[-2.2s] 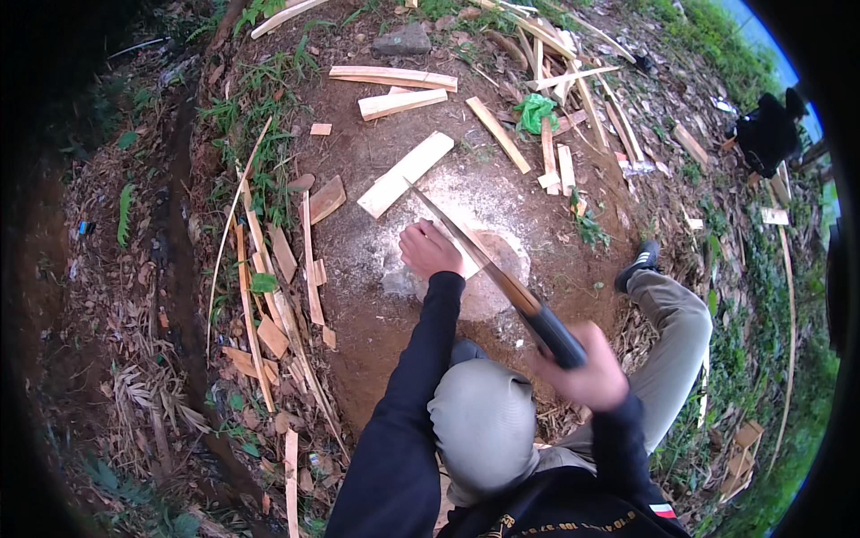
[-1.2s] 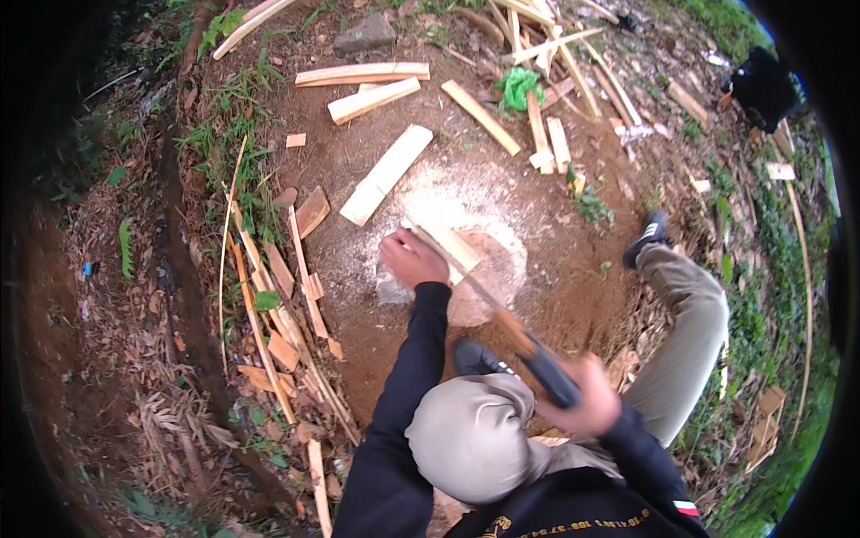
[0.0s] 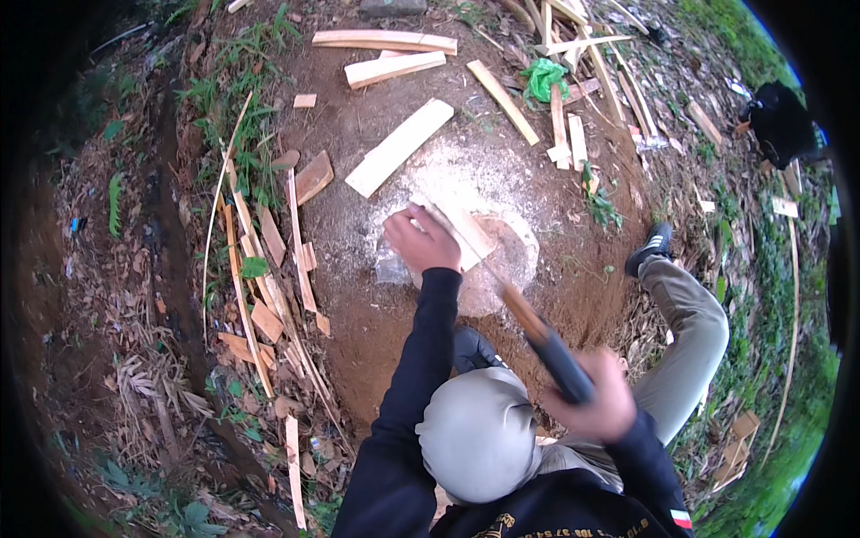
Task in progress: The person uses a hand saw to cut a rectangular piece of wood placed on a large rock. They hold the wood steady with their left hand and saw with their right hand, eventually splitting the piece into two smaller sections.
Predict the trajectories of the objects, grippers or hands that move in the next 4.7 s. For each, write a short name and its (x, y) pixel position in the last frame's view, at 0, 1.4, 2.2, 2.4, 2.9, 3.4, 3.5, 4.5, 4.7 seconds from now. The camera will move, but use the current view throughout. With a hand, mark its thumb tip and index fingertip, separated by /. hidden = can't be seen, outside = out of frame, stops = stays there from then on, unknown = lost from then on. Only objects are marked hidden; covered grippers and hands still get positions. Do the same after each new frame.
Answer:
hand saw with wood and black handle: (508, 293) (546, 333) (548, 336) (488, 241) (493, 253) (523, 304) (549, 337) (489, 240) (559, 347)
short rectangular wood block: (457, 233) (458, 228) (459, 231) (469, 226) (461, 225) (458, 232) (456, 229) (472, 223) (456, 231)
left hand: (419, 205)/(420, 217) (424, 205)/(427, 215) (420, 204)/(420, 214) (426, 200)/(427, 211) (427, 200)/(427, 211) (422, 201)/(422, 213) (420, 205)/(421, 217) (438, 200)/(436, 210) (419, 203)/(420, 215)
right hand: (556, 403)/(574, 398) (577, 438)/(593, 440) (580, 433)/(598, 432) (527, 346)/(547, 350) (527, 357)/(552, 354) (553, 396)/(569, 395) (574, 422)/(590, 425) (523, 339)/(544, 336) (586, 443)/(591, 430)

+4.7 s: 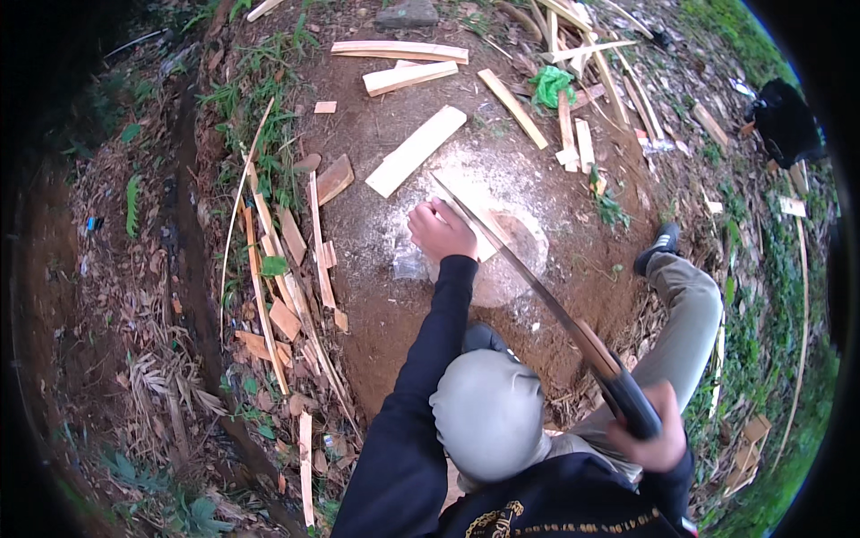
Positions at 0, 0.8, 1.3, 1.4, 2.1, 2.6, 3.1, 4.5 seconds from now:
hand saw with wood and black handle: (567, 324) (534, 279) (541, 288) (517, 260) (549, 319) (538, 300) (517, 268) (534, 276)
short rectangular wood block: (472, 226) (478, 225) (470, 221) (478, 222) (476, 226) (480, 224) (482, 220) (498, 229)
left hand: (438, 200)/(438, 212) (446, 195)/(445, 205) (436, 199)/(437, 210) (445, 197)/(446, 208) (436, 200)/(437, 215) (441, 196)/(442, 208) (443, 194)/(443, 206) (466, 211)/(464, 206)
right hand: (595, 418)/(599, 405) (571, 371)/(591, 372) (581, 377)/(598, 378) (555, 346)/(575, 347) (577, 393)/(582, 392) (562, 381)/(571, 380) (551, 357)/(561, 357) (543, 358)/(551, 357)

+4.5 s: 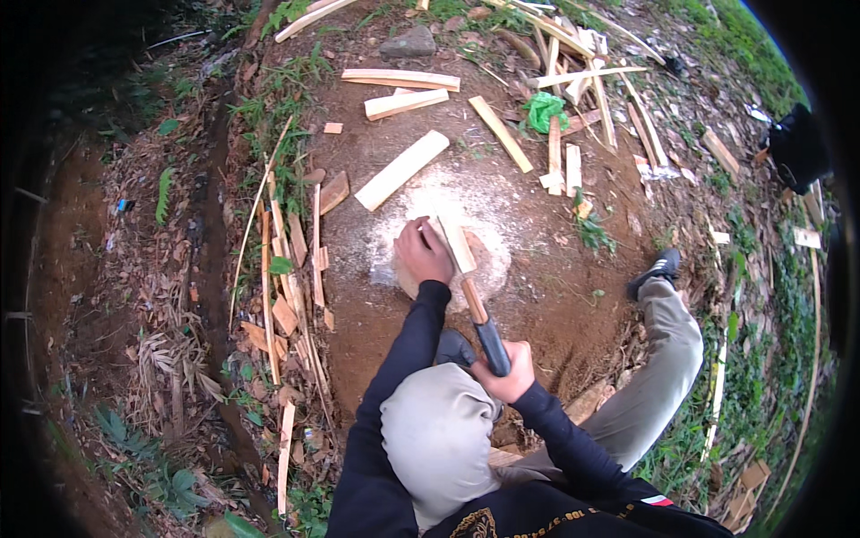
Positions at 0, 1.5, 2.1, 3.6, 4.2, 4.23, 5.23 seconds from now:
hand saw with wood and black handle: (468, 285) (455, 313) (466, 294) (467, 303) (476, 297) (472, 296) (470, 313)
short rectangular wood block: (451, 245) (435, 250) (447, 240) (446, 244) (453, 241) (449, 242) (447, 250)
right hand: (471, 364)/(481, 364) (451, 377)/(456, 377) (469, 385)/(480, 391) (469, 390)/(478, 393) (480, 384)/(493, 387) (483, 391)/(495, 393) (484, 423)/(489, 419)

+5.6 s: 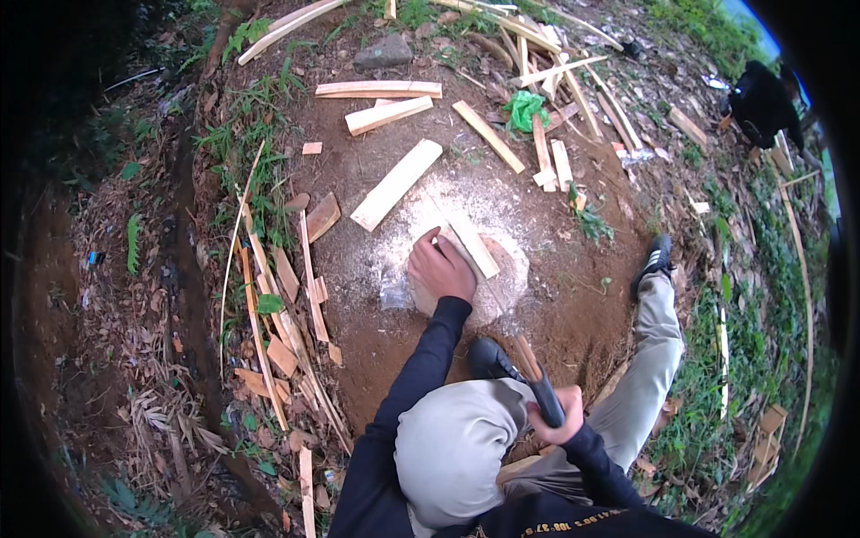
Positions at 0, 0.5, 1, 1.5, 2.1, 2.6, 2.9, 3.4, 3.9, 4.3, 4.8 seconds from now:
hand saw with wood and black handle: (508, 320) (499, 287) (504, 305) (501, 280) (501, 278) (500, 273) (498, 284) stops
left hand: (444, 243)/(438, 237) (456, 237)/(450, 230) (447, 242)/(442, 236) (456, 236)/(450, 228) (487, 234)/(452, 226) (501, 245)/(457, 225) (485, 240)/(447, 223) (472, 234)/(441, 220) stops
right hand: (531, 412)/(539, 414) (517, 370)/(530, 369) (534, 402)/(550, 405) (526, 366)/(539, 369) (534, 361)/(545, 360) (525, 371)/(539, 359) (632, 416)/(635, 420) (582, 474)/(584, 473) (567, 308)/(571, 305) (563, 520)/(565, 519) (562, 518)/(563, 517)

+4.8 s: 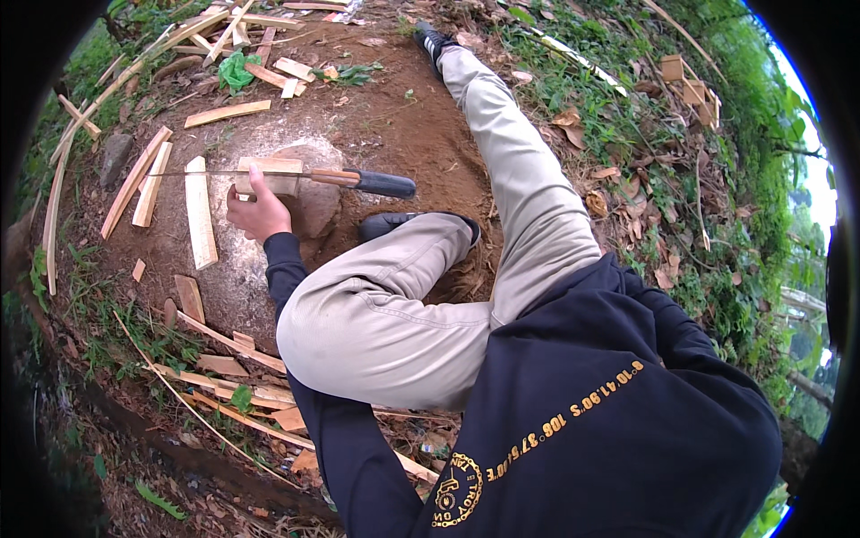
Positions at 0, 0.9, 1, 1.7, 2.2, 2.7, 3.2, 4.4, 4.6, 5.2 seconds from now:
hand saw with wood and black handle: (298, 175) (298, 175) (298, 175) (308, 175) (293, 169) (314, 166) (293, 166) (341, 172) (291, 170) (344, 162)
left hand: (254, 166)/(233, 190) (266, 156)/(240, 192) (266, 154)/(240, 188) (247, 190)/(240, 191) (251, 190)/(248, 189) (246, 196)/(239, 192) (255, 190)/(244, 185) (246, 204)/(237, 201) (251, 197)/(242, 193) (241, 204)/(231, 201)
right hand: (595, 270)/(596, 269) (450, 195)/(412, 157) (425, 202)/(396, 164) (385, 214)/(393, 203) (380, 191)/(396, 185) (409, 183)/(421, 178) (376, 195)/(391, 182) (443, 209)/(442, 199) (370, 205)/(379, 193) (449, 207)/(448, 199)

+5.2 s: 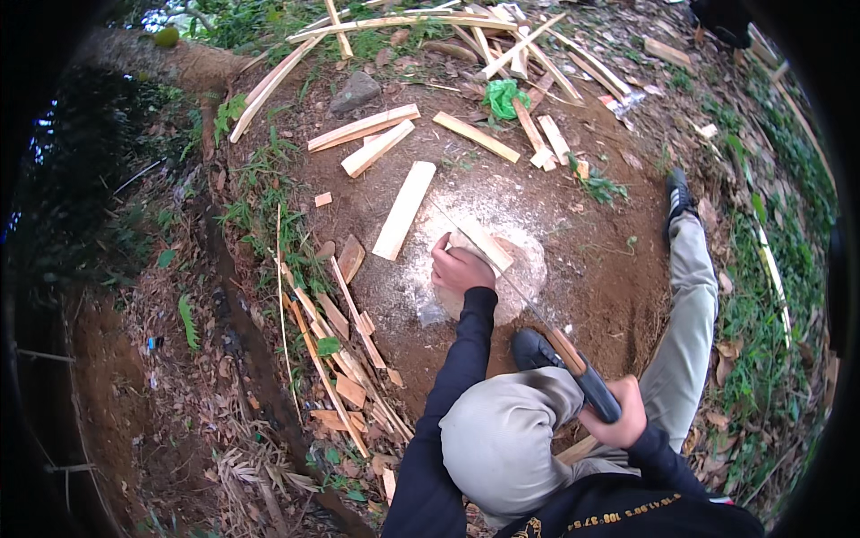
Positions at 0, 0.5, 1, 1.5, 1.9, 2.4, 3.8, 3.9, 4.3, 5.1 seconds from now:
hand saw with wood and black handle: (540, 323) (520, 280) (513, 291) (535, 279) (505, 276) (513, 282) (494, 254) (520, 292) (536, 286) (517, 287)
short rectangular wood block: (481, 247) (492, 238) (483, 248) (502, 243) (490, 245) (488, 244) (493, 236) (480, 243) (493, 238) (481, 250)
left hand: (450, 248)/(444, 236) (463, 241)/(460, 230) (456, 249)/(454, 237) (478, 245)/(477, 235) (460, 235)/(457, 234) (455, 232)/(452, 232) (459, 228)/(455, 230) (447, 236)/(443, 238) (457, 231)/(455, 232) (449, 239)/(447, 241)
right hand: (576, 408)/(582, 400) (546, 347)/(558, 341) (549, 373)/(549, 352) (554, 363)/(569, 365) (537, 349)/(549, 350) (533, 350)/(538, 332) (523, 310)/(529, 304) (556, 361)/(553, 352) (568, 360)/(586, 356) (575, 359)/(590, 352)

